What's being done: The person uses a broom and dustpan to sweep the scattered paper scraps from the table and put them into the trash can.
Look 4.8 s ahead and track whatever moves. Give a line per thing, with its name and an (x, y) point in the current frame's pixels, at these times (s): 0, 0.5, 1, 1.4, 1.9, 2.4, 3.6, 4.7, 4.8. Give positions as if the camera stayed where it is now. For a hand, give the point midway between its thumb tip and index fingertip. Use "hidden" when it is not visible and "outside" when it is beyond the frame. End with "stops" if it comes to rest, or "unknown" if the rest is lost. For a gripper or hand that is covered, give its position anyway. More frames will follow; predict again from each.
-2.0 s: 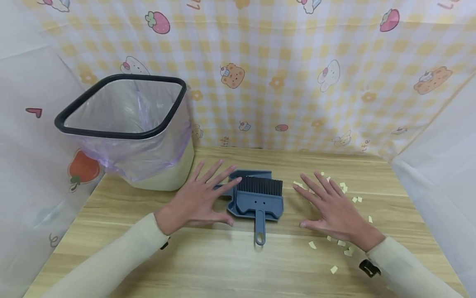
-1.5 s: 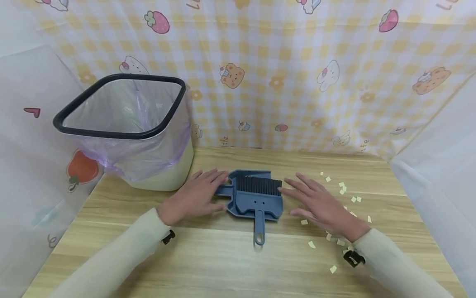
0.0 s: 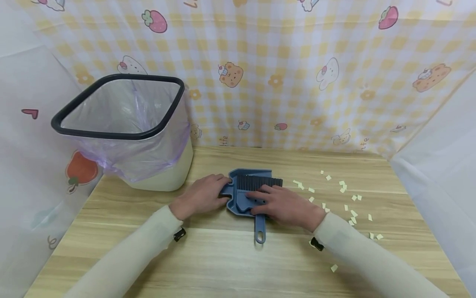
small blue hand broom with black bristles: (260, 199) (257, 192) (277, 179) (303, 176) (330, 179) (336, 186) (311, 183) (320, 188) (319, 189)
pale yellow paper scraps: (341, 212) (341, 212) (341, 212) (341, 212) (341, 212) (341, 212) (320, 214) (309, 209) (309, 209)
right hand: (256, 215) (259, 207) (277, 189) (301, 178) (328, 177) (332, 180) (306, 181) (314, 183) (313, 184)

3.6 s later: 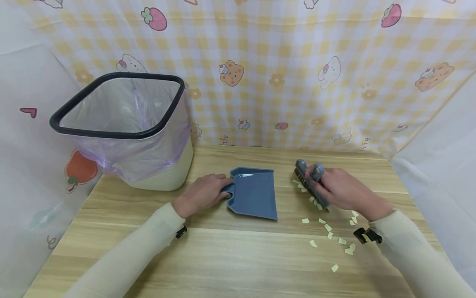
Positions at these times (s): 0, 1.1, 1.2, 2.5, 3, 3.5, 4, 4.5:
small blue hand broom with black bristles: (312, 183) (321, 188) (320, 189) (285, 183) (273, 181) (259, 179) (262, 174) (296, 182)
pale yellow paper scraps: (321, 214) (310, 209) (310, 209) (291, 208) (271, 200) (257, 196) (250, 196) (250, 196)
right hand: (307, 180) (315, 183) (314, 184) (279, 177) (266, 177) (251, 175) (261, 168) (294, 172)

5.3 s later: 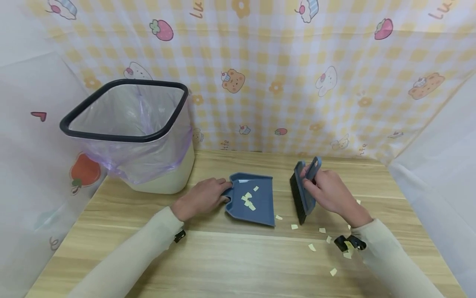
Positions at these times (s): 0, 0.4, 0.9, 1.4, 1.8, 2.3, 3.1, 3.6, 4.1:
blue dustpan: (249, 199) (249, 198) (251, 192) (252, 185) (253, 179) (252, 171) (244, 148) (230, 126) (196, 110)
pale yellow paper scraps: (248, 199) (249, 200) (250, 194) (251, 186) (251, 181) (251, 173) (243, 150) (231, 129) (198, 115)
left hand: (227, 193) (227, 192) (228, 187) (227, 180) (226, 174) (223, 166) (210, 143) (195, 121) (157, 108)

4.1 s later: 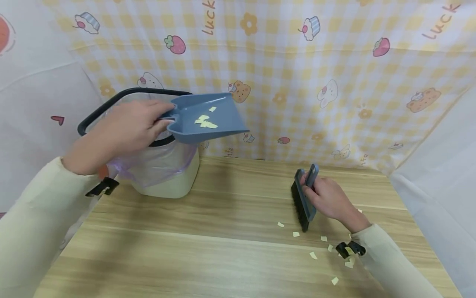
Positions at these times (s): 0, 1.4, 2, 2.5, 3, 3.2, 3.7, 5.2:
blue dustpan: (205, 118) (130, 109) (132, 102) (140, 106) (140, 106) (137, 106) (123, 89) (219, 145)
pale yellow paper scraps: (206, 122) (132, 114) (150, 129) (149, 125) (330, 248) stops
left hand: (170, 114) (89, 111) (86, 98) (93, 92) (92, 93) (87, 91) (66, 81) (180, 144)

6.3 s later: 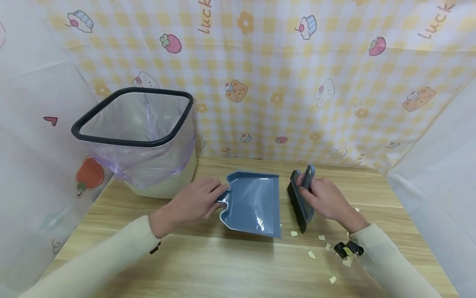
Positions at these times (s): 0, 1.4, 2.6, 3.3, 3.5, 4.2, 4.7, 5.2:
blue dustpan: (251, 204) (248, 217) stops
small blue hand broom with black bristles: (301, 199) (302, 199) (312, 202) (351, 236) (359, 252) (319, 241) (302, 214) (320, 215)
pale yellow paper scraps: (327, 247) (327, 247) (327, 247) (327, 247) (327, 247) (309, 237) (290, 228) (294, 223)
left hand: (223, 197) (225, 211) stops
right hand: (297, 188) (299, 188) (310, 192) (345, 226) (349, 239) (316, 229) (299, 203) (314, 203)

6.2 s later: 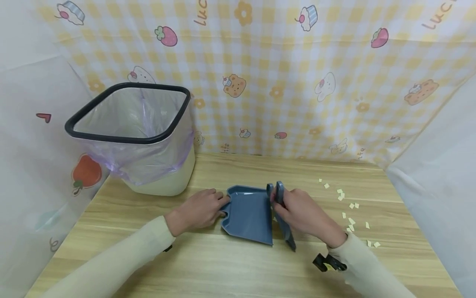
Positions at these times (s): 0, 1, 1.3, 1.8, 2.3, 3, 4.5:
blue dustpan: (248, 214) (247, 215) (247, 214) (248, 212) (248, 202) (246, 184) (243, 163)
small blue hand broom with black bristles: (280, 214) (290, 204) (293, 206) (293, 206) (291, 208) stops
pale yellow paper scraps: (276, 220) (246, 211) (246, 211) (247, 208) (245, 200) (244, 182) (240, 161)
left hand: (223, 208) (223, 208) (224, 208) (224, 205) (223, 197) (219, 181) (209, 160)
right hand: (271, 203) (287, 193) (290, 195) (290, 195) (289, 196) stops

